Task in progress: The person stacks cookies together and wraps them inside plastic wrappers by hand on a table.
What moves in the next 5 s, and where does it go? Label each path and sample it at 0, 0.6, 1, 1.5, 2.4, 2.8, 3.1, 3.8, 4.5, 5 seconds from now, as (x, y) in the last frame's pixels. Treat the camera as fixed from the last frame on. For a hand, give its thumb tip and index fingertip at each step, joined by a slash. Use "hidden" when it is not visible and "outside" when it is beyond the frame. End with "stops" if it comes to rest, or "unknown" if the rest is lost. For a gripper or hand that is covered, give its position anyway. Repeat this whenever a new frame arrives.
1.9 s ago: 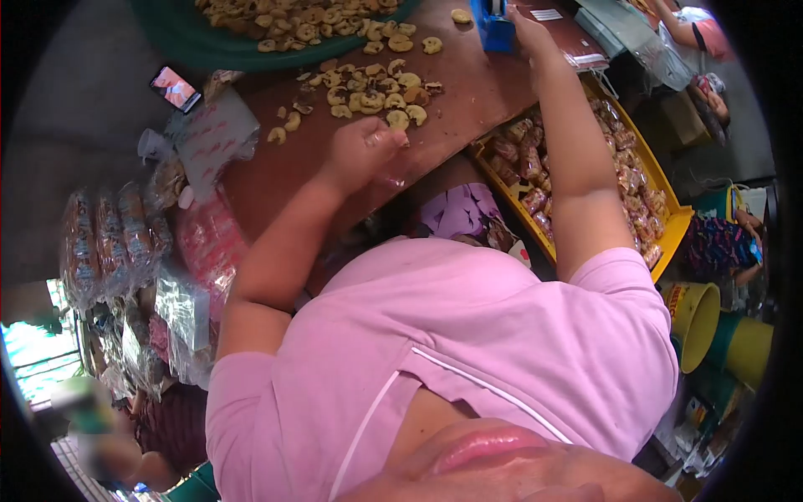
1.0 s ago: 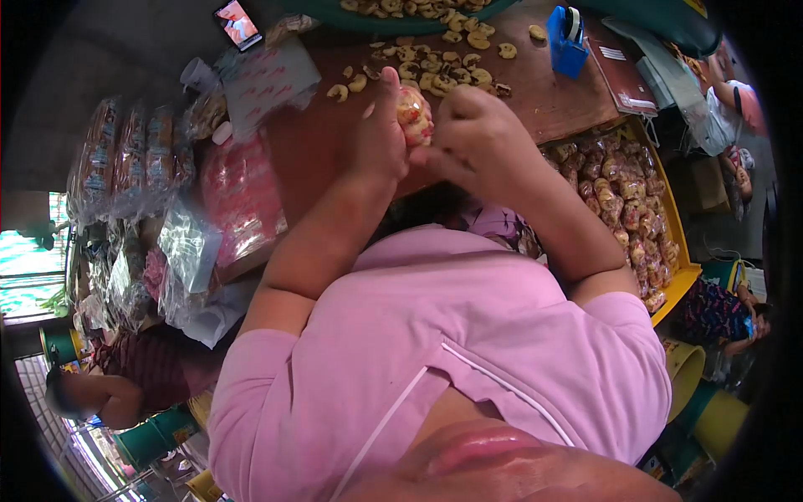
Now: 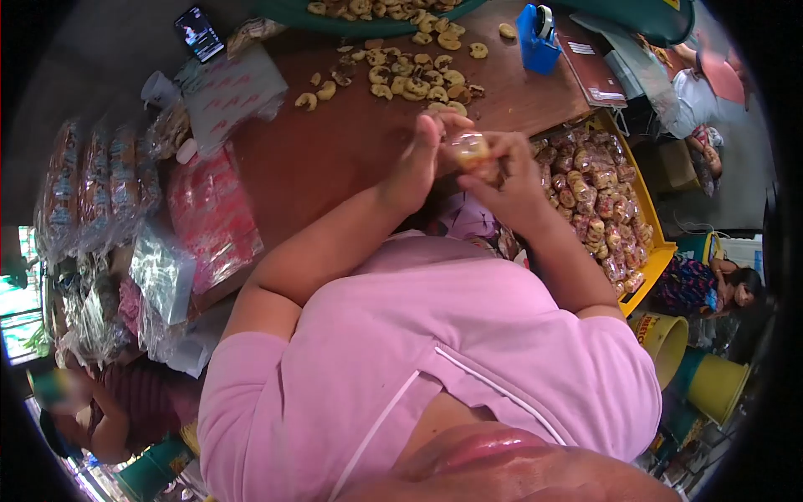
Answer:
left hand: (420, 115)/(458, 126) (336, 83)/(338, 80) (337, 80)/(342, 82) (335, 80)/(346, 82) (339, 81)/(351, 84) (337, 88)/(367, 100) (326, 83)/(347, 95) (325, 80)/(346, 95) (329, 79)/(358, 95) (325, 82)/(371, 93)
right hand: (463, 179)/(488, 143) (474, 50)/(480, 47) (463, 38)/(472, 32) (474, 47)/(480, 39) (482, 37)/(488, 17) (391, 110)/(385, 79) (428, 80)/(426, 66) (423, 74)/(421, 54) (454, 45)/(453, 33) (450, 46)/(453, 34)

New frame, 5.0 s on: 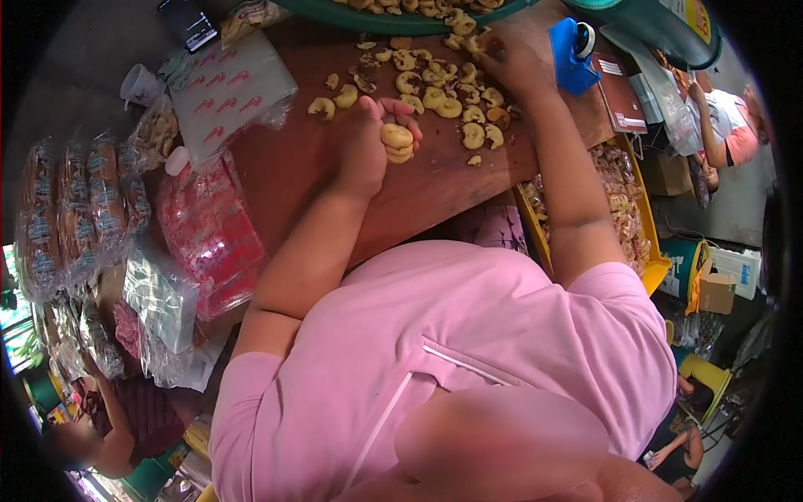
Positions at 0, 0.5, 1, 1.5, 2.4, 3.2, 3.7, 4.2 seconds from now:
stack of cookies: (398, 142) (399, 138) (386, 135) (383, 131) (409, 162) (392, 134) (430, 154) (440, 144)
clear plastic wrapper with red print: hidden hidden hidden hidden hidden hidden (214, 231) (380, 178)
left hand: (357, 96)/(407, 111) (369, 95)/(408, 103) (355, 89)/(392, 105) (352, 88)/(383, 105) (378, 108)/(417, 116) (238, 219)/(214, 208) (216, 230)/(211, 225) (422, 225)/(405, 186)
right hand: (487, 55)/(492, 42) (406, 157)/(398, 111) (401, 111)/(399, 76) (411, 62)/(414, 50) (421, 186)/(406, 126) (385, 158)/(385, 103) (425, 180)/(427, 124) (430, 163)/(449, 108)

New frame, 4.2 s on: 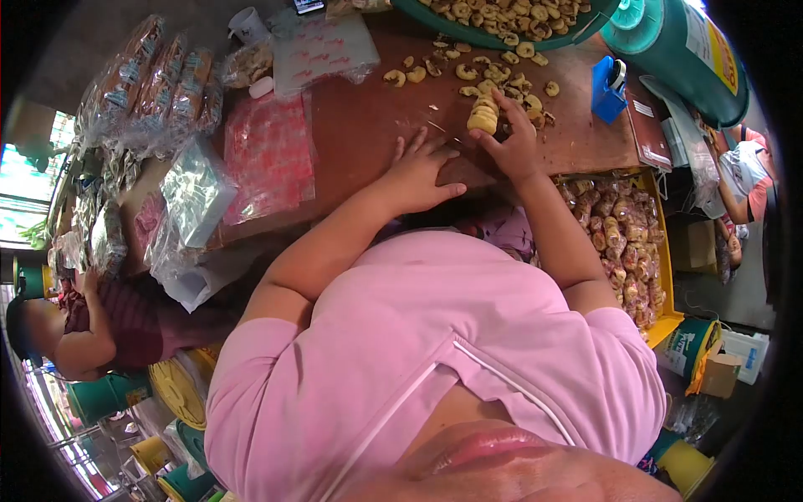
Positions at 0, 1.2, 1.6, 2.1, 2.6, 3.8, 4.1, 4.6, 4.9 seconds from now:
stack of cookies: (483, 117) (440, 146) (436, 145) (424, 142) hidden hidden hidden (427, 156) (435, 162)
clear plastic wrapper with red print: (429, 136) (422, 117) (441, 124) (432, 118) (410, 134) (432, 123) (417, 131) (422, 138) (430, 139)
left hand: (455, 181)/(448, 148) (434, 171)/(455, 125) (428, 165)/(450, 128) (420, 157)/(440, 120) (388, 172)/(380, 166) (400, 146)/(400, 133) (402, 148)/(406, 129) (394, 144)/(395, 135) (412, 164)/(411, 147)
right hand: (472, 132)/(494, 90) (494, 200)/(508, 208) (465, 140)/(464, 156) (423, 167)/(417, 140) (404, 148)/(412, 138) (409, 147)/(415, 140) (415, 147)/(414, 133) (422, 165)/(421, 146) (430, 169)/(430, 154)

